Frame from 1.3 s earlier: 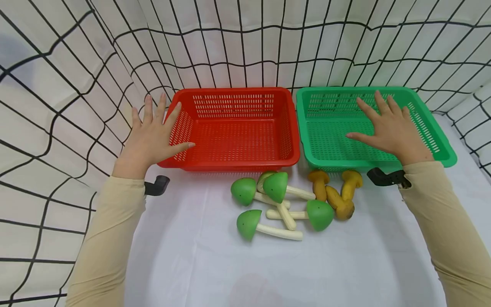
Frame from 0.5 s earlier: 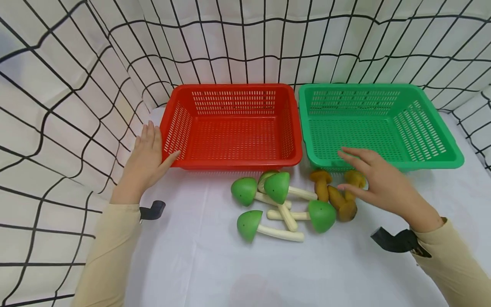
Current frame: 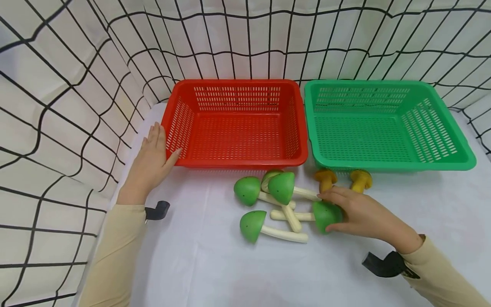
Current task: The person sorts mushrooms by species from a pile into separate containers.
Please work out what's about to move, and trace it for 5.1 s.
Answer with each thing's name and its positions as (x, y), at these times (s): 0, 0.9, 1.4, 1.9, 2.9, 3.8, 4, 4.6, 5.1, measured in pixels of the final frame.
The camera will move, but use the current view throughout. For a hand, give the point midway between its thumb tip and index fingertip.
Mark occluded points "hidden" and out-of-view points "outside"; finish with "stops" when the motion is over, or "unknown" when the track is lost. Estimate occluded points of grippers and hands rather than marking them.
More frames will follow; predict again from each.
green-capped mushroom with white stem: (314, 217) (314, 217) (316, 212) (317, 209) (345, 192) (328, 153) (316, 148) (287, 141) (277, 138)
right hand: (312, 214) (310, 217) (313, 213) (315, 209) (345, 193) (324, 152) (312, 147) (283, 139) (273, 135)

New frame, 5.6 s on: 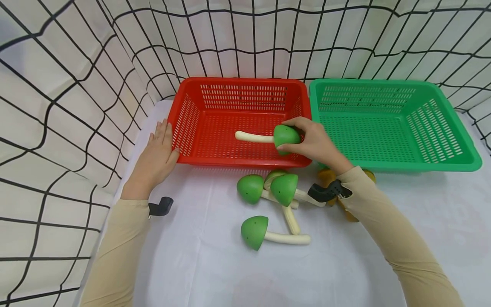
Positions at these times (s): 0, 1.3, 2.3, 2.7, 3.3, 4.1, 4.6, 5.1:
green-capped mushroom with white stem: (274, 139) (268, 150) stops
right hand: (270, 138) (263, 142) (304, 177) (302, 207) (298, 226) (295, 238) stops

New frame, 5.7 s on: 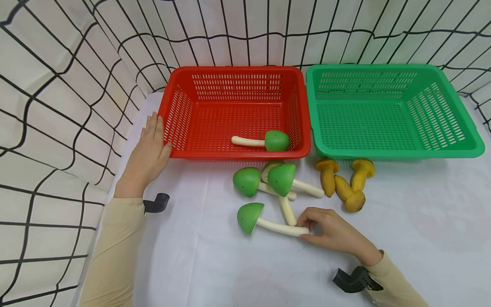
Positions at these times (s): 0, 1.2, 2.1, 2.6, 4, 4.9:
green-capped mushroom with white stem: (265, 223) (263, 227) (262, 227) (265, 224) (263, 191) (254, 163)
right hand: (290, 232) (286, 234) (287, 232) (293, 227) (293, 198) (282, 174)

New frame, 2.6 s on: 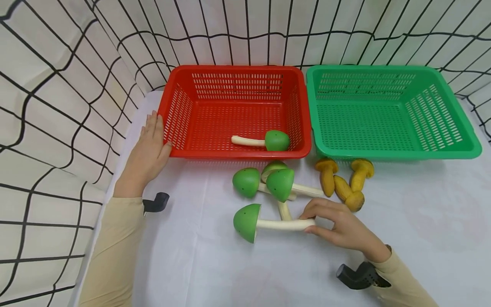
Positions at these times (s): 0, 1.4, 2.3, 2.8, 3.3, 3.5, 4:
green-capped mushroom with white stem: (265, 223) (263, 190) (254, 163) (252, 145) (247, 136) (243, 135) (233, 129)
right hand: (292, 226) (292, 198) (282, 174) (279, 157) (273, 145) (267, 143) (255, 136)

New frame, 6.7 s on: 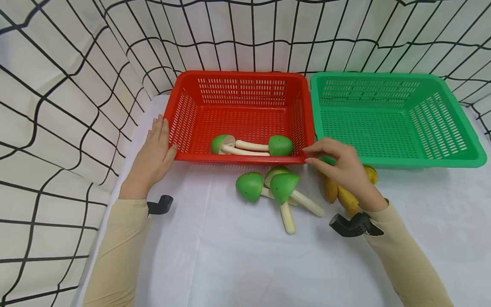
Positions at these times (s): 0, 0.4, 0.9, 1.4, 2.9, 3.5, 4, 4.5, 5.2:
green-capped mushroom with white stem: (293, 194) (293, 194) (293, 194) (293, 194) (290, 193) (285, 193) (284, 191) (281, 191) (275, 184)
right hand: (296, 158) (313, 176) (312, 194) (308, 206) (300, 207) (297, 205) (296, 204) (292, 200) (284, 193)

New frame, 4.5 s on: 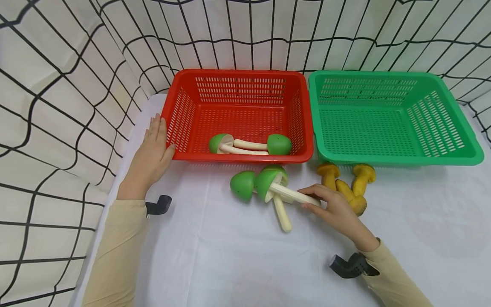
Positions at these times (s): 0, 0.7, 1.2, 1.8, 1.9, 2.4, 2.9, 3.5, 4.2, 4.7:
green-capped mushroom with white stem: (280, 190) (273, 183) (274, 181) (270, 171) (270, 169) (269, 158) (267, 153) (262, 140) (259, 120) (252, 115)
right hand: (290, 200) (283, 193) (287, 188) (285, 178) (285, 176) (285, 167) (284, 164) (279, 149) (269, 125) (261, 120)

